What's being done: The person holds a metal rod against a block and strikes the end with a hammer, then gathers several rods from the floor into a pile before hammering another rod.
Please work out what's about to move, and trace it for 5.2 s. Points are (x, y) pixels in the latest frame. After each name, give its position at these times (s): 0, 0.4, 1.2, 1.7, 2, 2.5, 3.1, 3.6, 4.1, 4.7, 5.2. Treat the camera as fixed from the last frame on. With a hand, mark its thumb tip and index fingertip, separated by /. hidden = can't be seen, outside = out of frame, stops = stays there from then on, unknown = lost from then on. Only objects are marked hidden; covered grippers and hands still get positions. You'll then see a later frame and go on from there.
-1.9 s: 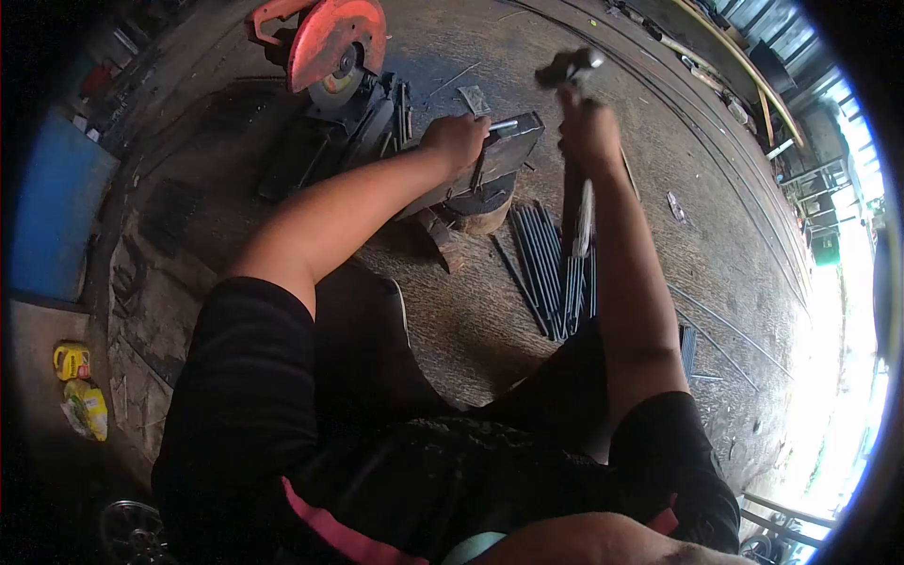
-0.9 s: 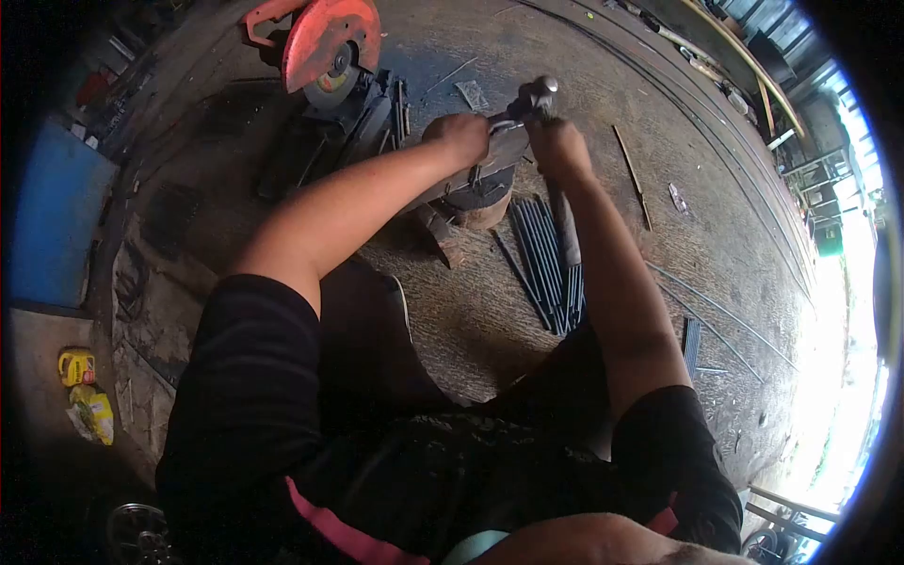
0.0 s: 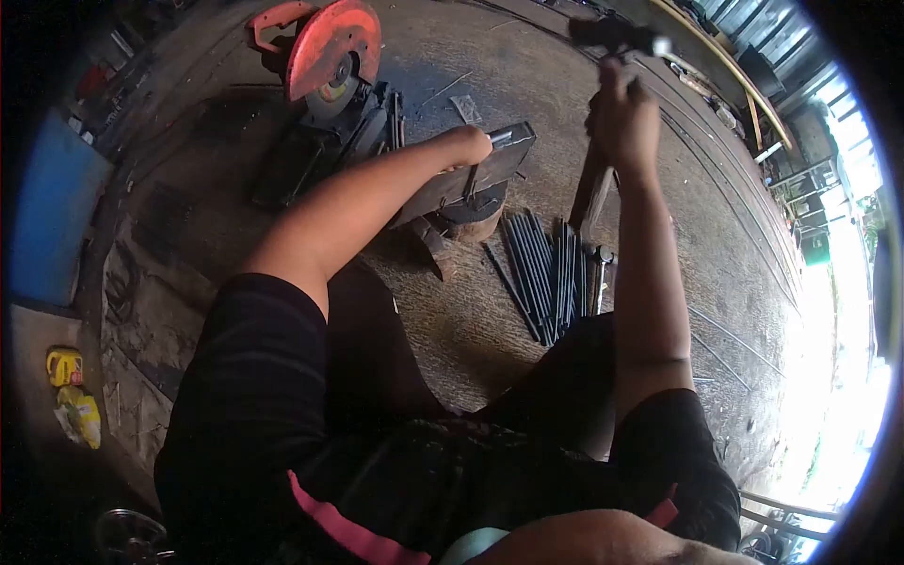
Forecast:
wooden-handled hammer: (607, 113) (558, 163) (592, 109) (589, 126) (553, 171) (547, 176) (577, 116) (587, 100) (585, 129) (558, 181) (525, 213)
short steel rod with shiny tip: (455, 148) (455, 147) (449, 148) (451, 146) (442, 146) (426, 148) (447, 147) (444, 148) (447, 148) (450, 152) (432, 160)
left hand: (484, 148)/(473, 160) (487, 142)/(478, 156) (488, 139)/(470, 144) (489, 143)/(473, 142) (483, 144)/(475, 138) (480, 141)/(474, 135) (487, 143)/(476, 141) (480, 142)/(479, 140) (482, 144)/(478, 140) (484, 144)/(477, 145) (466, 122)/(471, 134)
right hand: (602, 63)/(602, 96) (537, 130)/(547, 148) (585, 59)/(585, 90) (579, 80)/(584, 103) (532, 135)/(544, 152) (530, 138)/(538, 155) (572, 77)/(577, 95) (591, 60)/(586, 86) (581, 84)/(584, 104) (538, 147)/(548, 169) (522, 221)/(528, 222)

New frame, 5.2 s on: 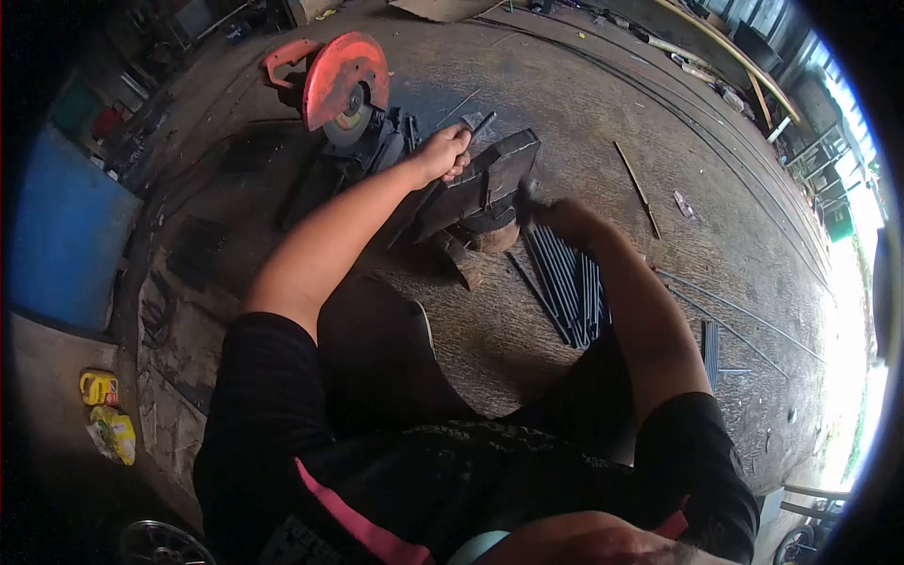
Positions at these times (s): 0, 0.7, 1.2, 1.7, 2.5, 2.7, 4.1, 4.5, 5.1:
wooden-handled hammer: (534, 212) (506, 308) (520, 304) stops
short steel rod with shiny tip: (442, 172) (459, 172) (552, 197) (553, 221) (544, 196) (560, 233) (532, 226) (584, 180) (722, 298)
left hand: (469, 134)/(475, 145) (483, 114)/(489, 132) (576, 140)/(563, 143) (525, 82)/(585, 125) (510, 89)/(543, 110) (488, 105)/(498, 126) (536, 136)/(534, 123) (584, 98)/(586, 97) (725, 253)/(714, 252)
right hand: (533, 221)/(541, 223) (507, 302)/(507, 297) (555, 251)/(537, 241) (551, 285)/(531, 267) (543, 268)/(555, 250) (575, 242)/(556, 231) (531, 270)/(525, 258) (582, 255)/(581, 235) (720, 325)/(721, 324)

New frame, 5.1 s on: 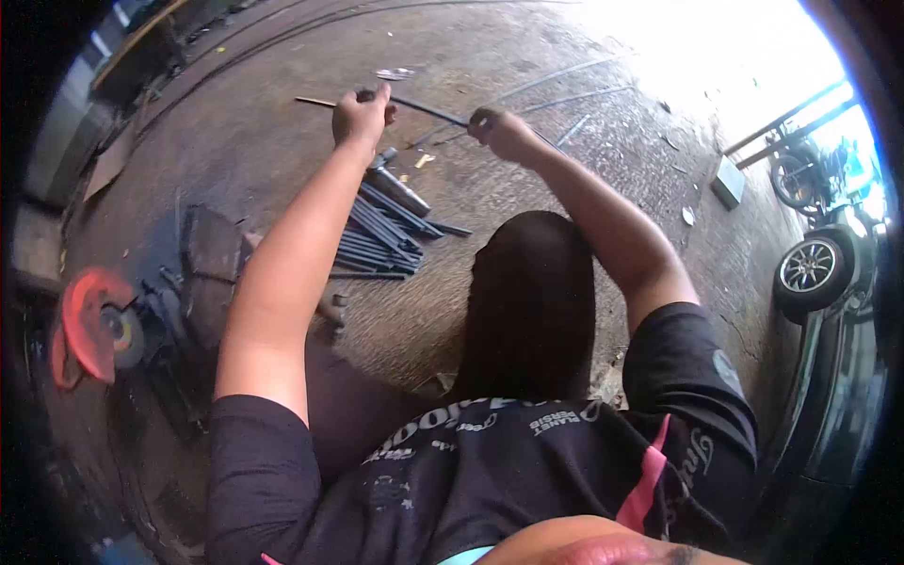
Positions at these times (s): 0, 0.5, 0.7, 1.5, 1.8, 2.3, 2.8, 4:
short steel rod with shiny tip: (441, 114) (514, 179) (523, 168) (534, 156) stops
left hand: (390, 86)/(383, 97) (496, 157)/(489, 152) (508, 161)/(503, 162) (508, 162)/(504, 166) (507, 159)/(505, 162) (489, 156)/(487, 159) (342, 119)/(337, 127) (289, 244)/(294, 241)
right hand: (469, 133)/(473, 129) (515, 179)/(518, 175) (528, 169)/(529, 166) (541, 160)/(540, 152) (543, 159)/(545, 155) (511, 156)/(515, 156) (348, 123)/(348, 118) (348, 227)/(373, 204)

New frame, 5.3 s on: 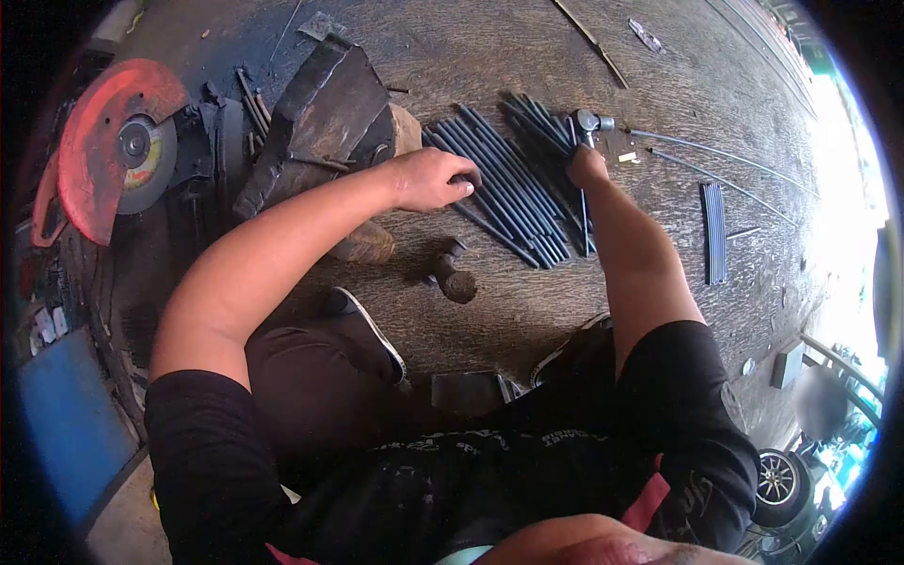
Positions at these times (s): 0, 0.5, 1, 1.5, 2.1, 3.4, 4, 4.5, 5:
left hand: (469, 189)/(475, 180) (463, 190)/(466, 180) (466, 194)/(472, 185) (465, 194)/(468, 185) (453, 186)/(455, 178) (436, 185)/(440, 174) (428, 186)/(433, 172) (417, 187)/(425, 163) (461, 219)/(462, 193)
right hand: (565, 160)/(578, 159) (532, 184)/(528, 163) (551, 172)/(558, 153) (531, 176)/(526, 153) (521, 194)/(523, 179) (482, 270)/(498, 238) (502, 239)/(520, 222) (486, 284)/(493, 269) (494, 270)/(499, 261)

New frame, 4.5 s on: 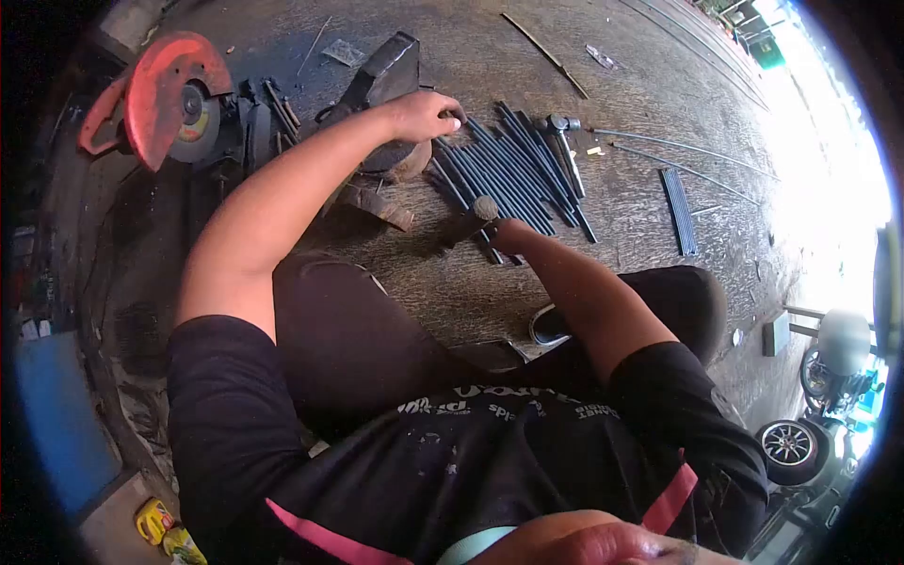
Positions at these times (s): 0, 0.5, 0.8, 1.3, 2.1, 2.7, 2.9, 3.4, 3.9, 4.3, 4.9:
metal-handled ball-peen hammer: (565, 150) (565, 150) (565, 150) (565, 150) (565, 150) (570, 153) (565, 149) (581, 142) (594, 140) stops
short dark steel rod: hidden hidden hidden hidden hidden hidden hidden hidden (560, 152) (567, 148) (581, 141)
left hand: (458, 125)/(459, 118) (485, 152)/(482, 141) (490, 141)/(486, 135) (463, 139)/(462, 135) (463, 140)/(462, 135) (539, 108)/(536, 105) (551, 129)/(548, 127) (546, 147)/(542, 147) (532, 152)/(528, 152) stops
right hand: (492, 246)/(496, 237) (497, 239)/(500, 232) (483, 233)/(486, 237) (486, 229)/(485, 222) (485, 225)/(487, 225) (557, 134)/(567, 133) (558, 151)/(567, 150) (581, 143)/(583, 148) (551, 157)/(556, 159) (567, 164)/(568, 167) (581, 151)/(580, 159)

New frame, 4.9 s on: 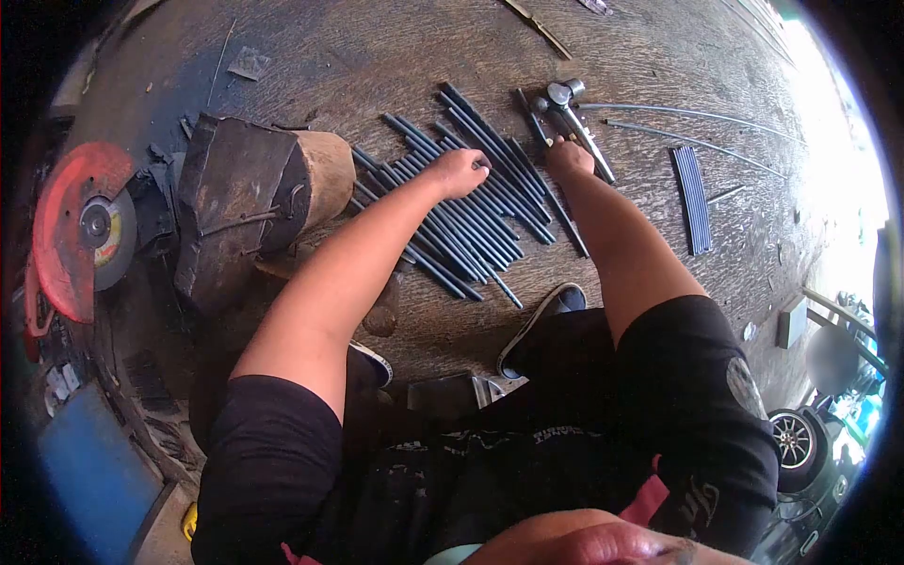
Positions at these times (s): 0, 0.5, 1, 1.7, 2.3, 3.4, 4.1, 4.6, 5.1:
short dark steel rod: (558, 203) (556, 203) (546, 162) (538, 139) (546, 141) stops
few dark steel rods: (497, 140) (497, 140) (497, 140) (497, 140) (492, 142) (539, 141) stops
few dark steel rods: hidden hidden (490, 167) (490, 167) (490, 167) (490, 167) (494, 164) (531, 149) (545, 160)
left hand: (485, 172)/(484, 166) (485, 171)/(482, 164) (472, 159)/(471, 152) (463, 158)/(460, 153) (463, 159)/(462, 153) (460, 151)/(456, 147) (455, 156)/(453, 150) (464, 163)/(460, 154) (446, 189)/(443, 173)
right hand: (557, 144)/(558, 152) (539, 150)/(542, 151) (526, 110)/(530, 115) (543, 148)/(546, 150) (506, 141)/(509, 146) (489, 174)/(499, 156) (493, 164)/(498, 157) (521, 145)/(522, 141) (531, 152)/(529, 137)

